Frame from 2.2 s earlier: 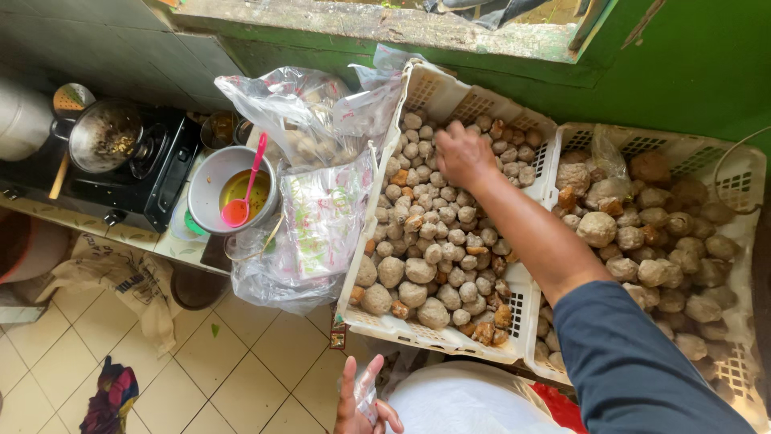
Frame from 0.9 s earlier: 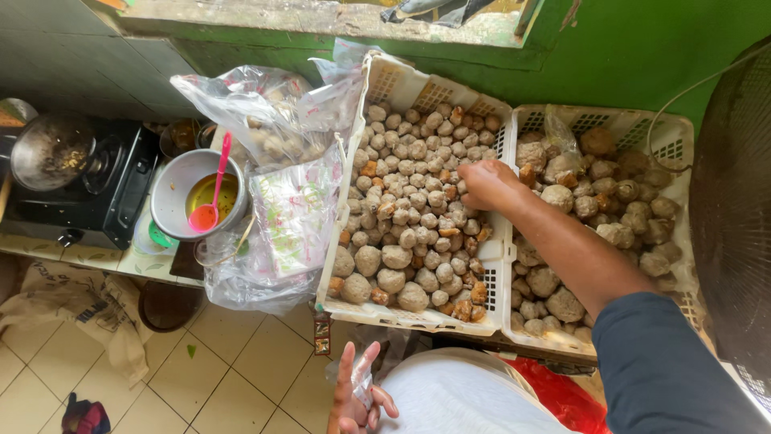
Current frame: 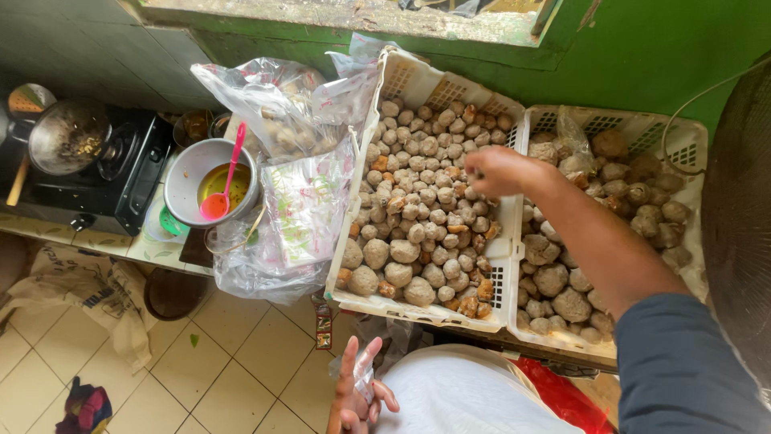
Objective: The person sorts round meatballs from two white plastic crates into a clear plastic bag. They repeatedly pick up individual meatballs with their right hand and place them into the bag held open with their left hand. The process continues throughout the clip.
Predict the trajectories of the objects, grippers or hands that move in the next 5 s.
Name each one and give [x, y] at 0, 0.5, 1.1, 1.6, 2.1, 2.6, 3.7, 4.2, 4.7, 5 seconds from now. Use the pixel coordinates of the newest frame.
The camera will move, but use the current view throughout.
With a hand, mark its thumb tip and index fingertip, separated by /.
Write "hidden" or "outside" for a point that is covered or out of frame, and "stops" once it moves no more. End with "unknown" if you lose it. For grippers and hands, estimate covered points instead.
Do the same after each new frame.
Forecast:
clear plastic bag: [379, 347] [383, 352] [365, 365] [366, 366] [409, 360] [387, 350] [393, 344] [391, 343] [386, 342] [382, 344]
handful of meatballs: [478, 176] [480, 201] [463, 280] [389, 393] [441, 362] hidden hidden hidden hidden hidden
handful of meatballs: hidden hidden hidden hidden hidden hidden hidden hidden [497, 174] [480, 224]
left hand: [335, 413]/[347, 340] [334, 410]/[355, 335] [312, 424]/[346, 344] outside/[336, 361] [324, 386]/[353, 339] [348, 373]/[348, 333] [339, 368]/[352, 324] [331, 368]/[350, 319] [323, 377]/[347, 327] [322, 375]/[346, 326]
right hand: [475, 185]/[466, 179] [479, 200]/[468, 189] [490, 259]/[461, 243] [377, 341]/[368, 354] [455, 342]/[451, 337] [474, 169]/[487, 141] [454, 155]/[475, 135] [453, 182]/[455, 162] [513, 138]/[487, 145] [521, 188]/[487, 188]

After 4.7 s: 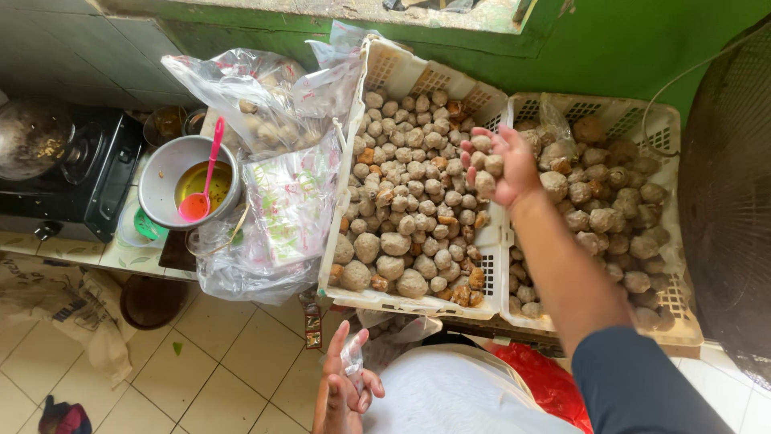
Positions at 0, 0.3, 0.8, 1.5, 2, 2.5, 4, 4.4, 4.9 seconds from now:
clear plastic bag: [383, 338] [380, 340] [382, 340] [381, 347] [386, 359] [384, 348] [382, 339] [383, 342] [364, 363]
handful of meatballs: [485, 164] [471, 214] [488, 172] [482, 216] [396, 368] hidden hidden hidden hidden
handful of meatballs: hidden hidden hidden hidden hidden hidden hidden [428, 154] [403, 366]
left hand: [323, 378]/[342, 326] [321, 376]/[341, 324] [318, 384]/[339, 332] [318, 385]/[339, 334] outside/[342, 339] [325, 424]/[347, 340] [331, 398]/[337, 337] [326, 406]/[338, 336] outside/[340, 345]
right hand: [500, 127]/[474, 134] [510, 176]/[477, 178] [471, 161]/[473, 160] [512, 187]/[478, 186] [388, 336]/[374, 351] [435, 241]/[429, 238] [418, 162]/[395, 156] [414, 160]/[411, 152] [413, 337]/[387, 341]

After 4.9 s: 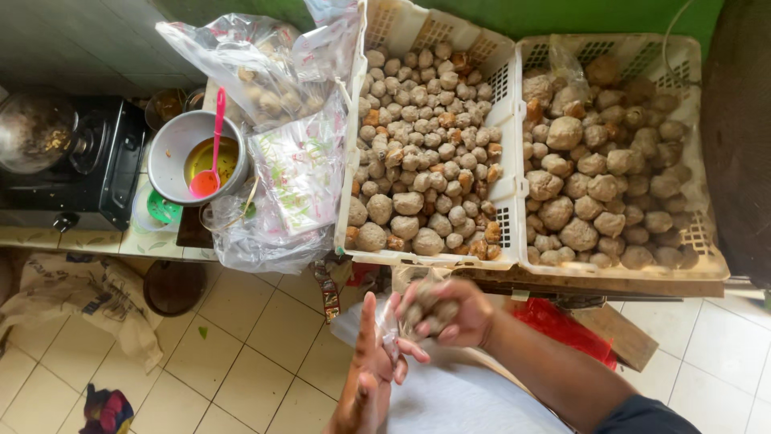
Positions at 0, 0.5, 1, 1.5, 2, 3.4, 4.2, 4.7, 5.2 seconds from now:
clear plastic bag: [392, 307] [406, 307] [401, 295] [403, 293] [400, 296] [406, 290] [399, 314] [409, 315] [405, 297]
handful of meatballs: hidden hidden hidden [445, 96] [423, 97] [439, 99] [427, 326] hidden hidden
left hand: [352, 381]/[365, 295] [345, 373]/[362, 300] [356, 358]/[354, 301] [355, 359]/[350, 306] [350, 357]/[352, 297] [360, 351]/[358, 300] [338, 400]/[360, 305] [324, 404]/[352, 310] [390, 353]/[365, 308]
right hand: [435, 286]/[410, 292] [448, 288]/[437, 279] [442, 105]/[431, 80] [449, 106]/[437, 92] [422, 112]/[413, 99] [449, 105]/[430, 100] [433, 305]/[411, 305] [456, 293]/[444, 290] [449, 84]/[447, 55]

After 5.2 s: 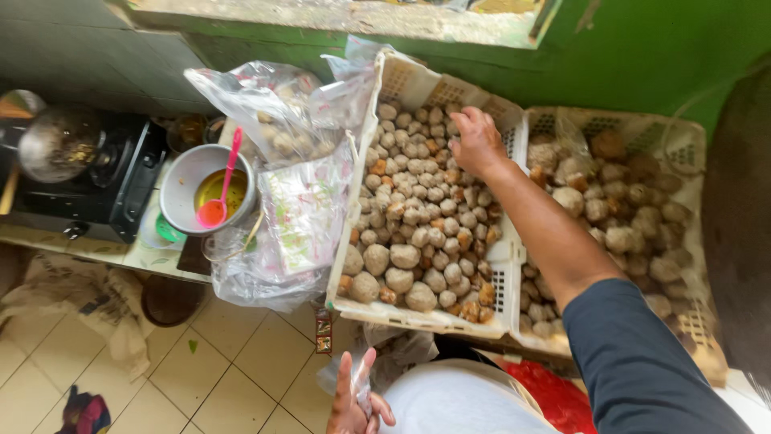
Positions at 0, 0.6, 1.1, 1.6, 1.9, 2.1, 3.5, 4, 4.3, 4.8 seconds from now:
left hand: [362, 413]/[344, 360] [387, 408]/[349, 365] [363, 414]/[349, 360] [346, 418]/[360, 348] [344, 424]/[356, 351] [343, 432]/[356, 358] outside/[342, 359] [311, 423]/[336, 346] [316, 419]/[341, 342] [319, 425]/[344, 344]
right hand: [451, 145]/[451, 118] [436, 135]/[440, 120] [444, 152]/[440, 143] [458, 152]/[444, 131] [452, 152]/[446, 138] [460, 159]/[452, 148] [467, 310]/[460, 302] [464, 207]/[462, 177] [450, 219]/[446, 199] [474, 220]/[460, 214]

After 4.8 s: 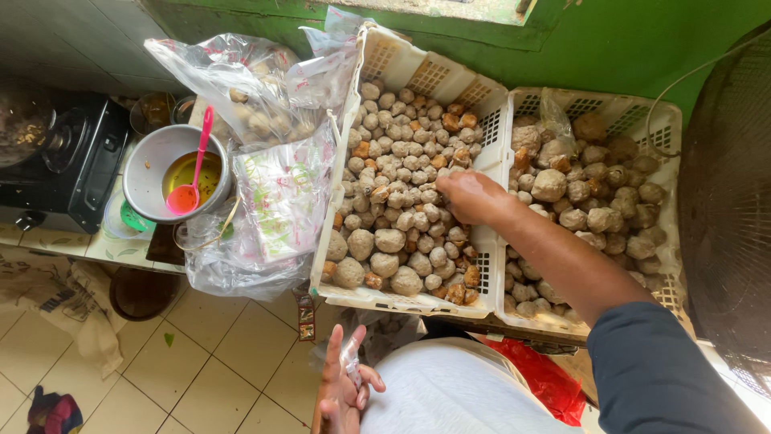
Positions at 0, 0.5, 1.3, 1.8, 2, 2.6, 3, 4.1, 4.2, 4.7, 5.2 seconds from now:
clear plastic bag: [379, 335] [374, 337] [374, 340] [372, 351] [373, 354] [375, 351] [366, 364] [362, 349] [364, 345] [372, 342] [360, 368]
handful of meatballs: [455, 193] [480, 201] [436, 199] [459, 191] [463, 199] [445, 198] [385, 368] hidden hidden hidden hidden
handful of meatballs: hidden hidden hidden hidden hidden hidden hidden [403, 215] [417, 206] [445, 244] [383, 362]
left hand: [312, 406]/[334, 326] [304, 410]/[327, 331] [302, 414]/[330, 333] [307, 426]/[342, 342] [305, 432]/[340, 347] [309, 428]/[344, 348] outside/[330, 358] outside/[328, 339] [305, 430]/[329, 336] [311, 412]/[337, 327] outside/[320, 366]
right hand: [463, 200]/[448, 194] [504, 172]/[470, 171] [425, 207]/[426, 188] [440, 190]/[442, 183] [451, 171]/[445, 181] [440, 198]/[432, 185] [377, 359]/[357, 356] [394, 224]/[390, 200] [402, 217]/[401, 203] [468, 233]/[443, 212] [377, 340]/[368, 340]

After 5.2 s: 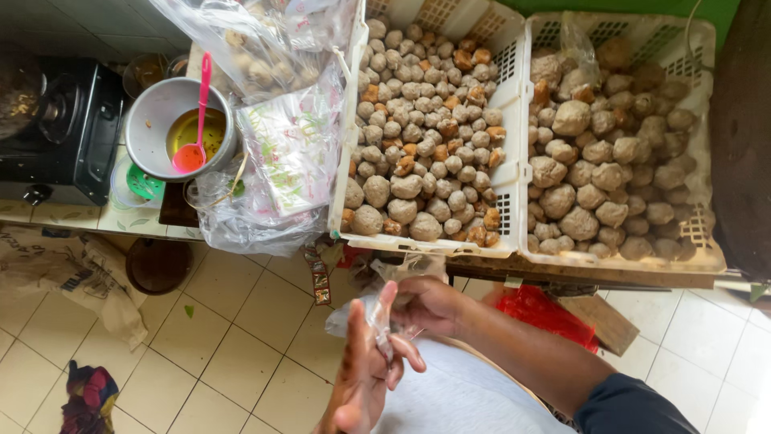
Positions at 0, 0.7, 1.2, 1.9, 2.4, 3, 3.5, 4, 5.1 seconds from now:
clear plastic bag: [392, 301] [398, 295] [401, 281] [405, 282] [408, 288] [404, 284] [407, 289] [415, 284] [402, 298]
handful of meatballs: hidden hidden hidden [438, 194] [430, 194] [457, 180] [475, 181] [482, 167] hidden
left hand: [320, 421]/[350, 303] [362, 367]/[376, 285] [363, 348]/[371, 272] [369, 341]/[382, 268] [366, 347]/[382, 272] [366, 340]/[379, 269] [361, 341]/[377, 273] [367, 339]/[383, 274] [322, 382]/[357, 282]
right hand: [400, 288]/[391, 290] [463, 191]/[431, 177] [436, 157]/[424, 150] [434, 202]/[429, 201] [428, 198]/[422, 194] [457, 179]/[444, 178] [472, 150]/[460, 157] [470, 171]/[466, 168] [431, 299]/[426, 291]

